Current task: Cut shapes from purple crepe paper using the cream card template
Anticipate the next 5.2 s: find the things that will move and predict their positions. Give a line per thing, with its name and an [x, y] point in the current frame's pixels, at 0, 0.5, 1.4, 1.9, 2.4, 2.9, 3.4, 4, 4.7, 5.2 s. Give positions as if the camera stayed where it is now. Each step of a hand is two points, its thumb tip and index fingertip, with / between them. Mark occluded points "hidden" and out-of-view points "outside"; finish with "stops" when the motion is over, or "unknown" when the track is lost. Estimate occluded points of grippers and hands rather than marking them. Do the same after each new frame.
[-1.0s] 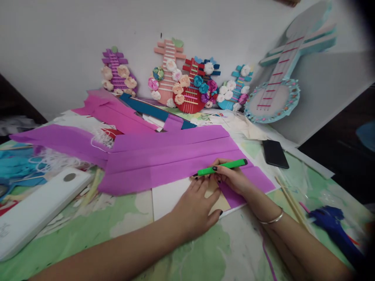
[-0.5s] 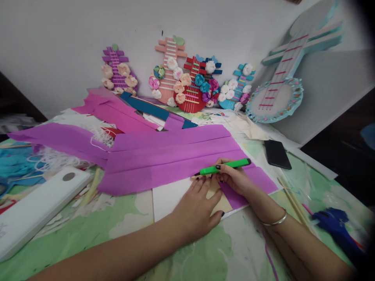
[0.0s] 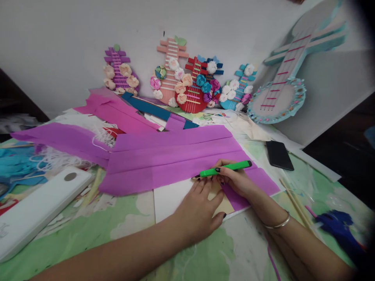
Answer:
green craft knife: [226, 168] [228, 167] [227, 167] [227, 167] [228, 167] [229, 167] [230, 166] [231, 166] [233, 164] [234, 164]
right hand: [216, 169]/[217, 171] [218, 167]/[220, 171] [217, 168]/[218, 171] [218, 166]/[220, 170] [218, 168]/[219, 171] [219, 167]/[221, 171] [221, 166]/[222, 170] [221, 166]/[223, 170] [223, 166]/[226, 168] [224, 165]/[227, 168]

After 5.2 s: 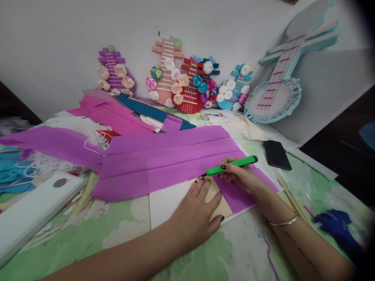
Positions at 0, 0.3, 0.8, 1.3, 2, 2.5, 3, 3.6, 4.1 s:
green craft knife: [231, 165] [233, 164] [236, 165] [237, 164] [238, 164] [239, 164] stops
right hand: [221, 166]/[224, 169] [223, 165]/[226, 169] [225, 165]/[227, 169] [227, 165]/[228, 169] [228, 165]/[230, 168] [229, 165]/[231, 168] [231, 165]/[233, 168] stops

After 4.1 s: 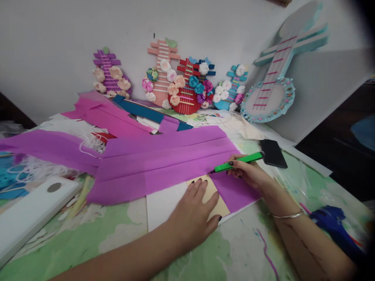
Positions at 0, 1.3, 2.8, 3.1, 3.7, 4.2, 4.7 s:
green craft knife: [238, 162] [238, 161] [257, 161] [272, 164] [267, 168] [277, 197] [277, 197]
cream card template: [220, 205] [220, 205] [146, 226] stops
gold-handled scissors: hidden hidden hidden hidden [297, 246] [297, 246] [289, 240]
left hand: [219, 217]/[218, 193] [220, 218]/[218, 193] [204, 233]/[202, 212] [213, 209]/[217, 207] [218, 208]/[223, 206] [213, 212]/[220, 207] [215, 213]/[220, 208]
right hand: [230, 163]/[232, 167] [230, 162]/[231, 165] [238, 156]/[239, 153] [247, 154]/[247, 151] [271, 176]/[259, 172] [302, 217]/[284, 196] [298, 248]/[291, 234]

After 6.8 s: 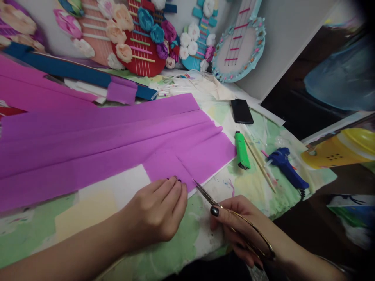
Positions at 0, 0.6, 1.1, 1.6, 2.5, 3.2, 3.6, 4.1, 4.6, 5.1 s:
gold-handled scissors: [231, 219] [229, 219] [231, 217] [232, 215] [228, 209] [229, 208] [228, 208] [226, 204] [222, 204] [222, 205]
right hand: [211, 206]/[213, 230] [211, 206]/[213, 229] [211, 202]/[215, 227] [213, 201]/[218, 227] [207, 195]/[211, 220] [209, 195]/[215, 227] [209, 198]/[214, 225] [207, 191]/[209, 223] [203, 190]/[206, 222] [201, 188]/[205, 221]

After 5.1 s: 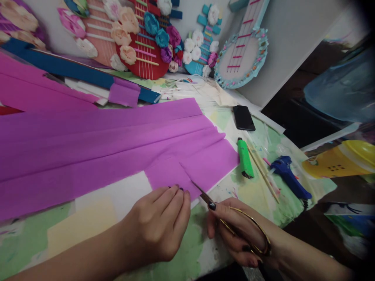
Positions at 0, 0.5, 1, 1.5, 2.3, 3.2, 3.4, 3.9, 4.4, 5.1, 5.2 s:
gold-handled scissors: [228, 218] [227, 217] [223, 215] [223, 214] [231, 178] [205, 154] [205, 155] [225, 161] [229, 208] [216, 201] [216, 201]
left hand: [184, 209]/[191, 199] [184, 212]/[191, 201] [184, 209]/[191, 201] [182, 211]/[191, 201] [173, 189]/[184, 184] [171, 192]/[183, 185] [170, 192]/[183, 184] [171, 194]/[180, 187] stops
right hand: [207, 199]/[210, 235] [206, 200]/[208, 232] [201, 197]/[205, 235] [203, 197]/[205, 232] [214, 178]/[223, 185] [197, 157]/[205, 162] [197, 157]/[205, 163] [206, 157]/[211, 170] [208, 199]/[223, 231] [198, 204]/[212, 221] [197, 202]/[211, 221]

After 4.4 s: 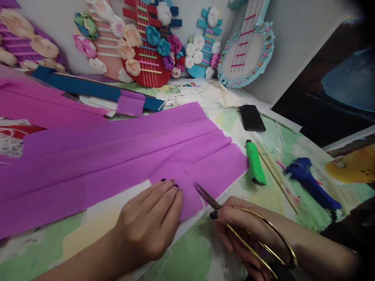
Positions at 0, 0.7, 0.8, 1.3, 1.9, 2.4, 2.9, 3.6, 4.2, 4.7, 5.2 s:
gold-handled scissors: [237, 222] [223, 213] [222, 213] [221, 213] [217, 205] [214, 202] [215, 203] [212, 196] [227, 174] [212, 168] [213, 168]
left hand: [176, 204]/[184, 198] [177, 207]/[185, 200] [177, 206]/[184, 200] [176, 206]/[183, 199] [177, 205]/[184, 199] [176, 209]/[184, 199] [177, 207]/[183, 198] [178, 205]/[182, 195] [151, 148]/[155, 149] [151, 142]/[157, 141] [157, 151]/[149, 136]
right hand: [214, 211]/[231, 248] [203, 216]/[219, 236] [202, 214]/[218, 235] [199, 205]/[214, 232] [198, 199]/[210, 223] [193, 194]/[205, 216] [193, 191]/[213, 220] [196, 192]/[204, 211] [209, 178]/[211, 179] [211, 172]/[209, 171] [213, 172]/[211, 171]

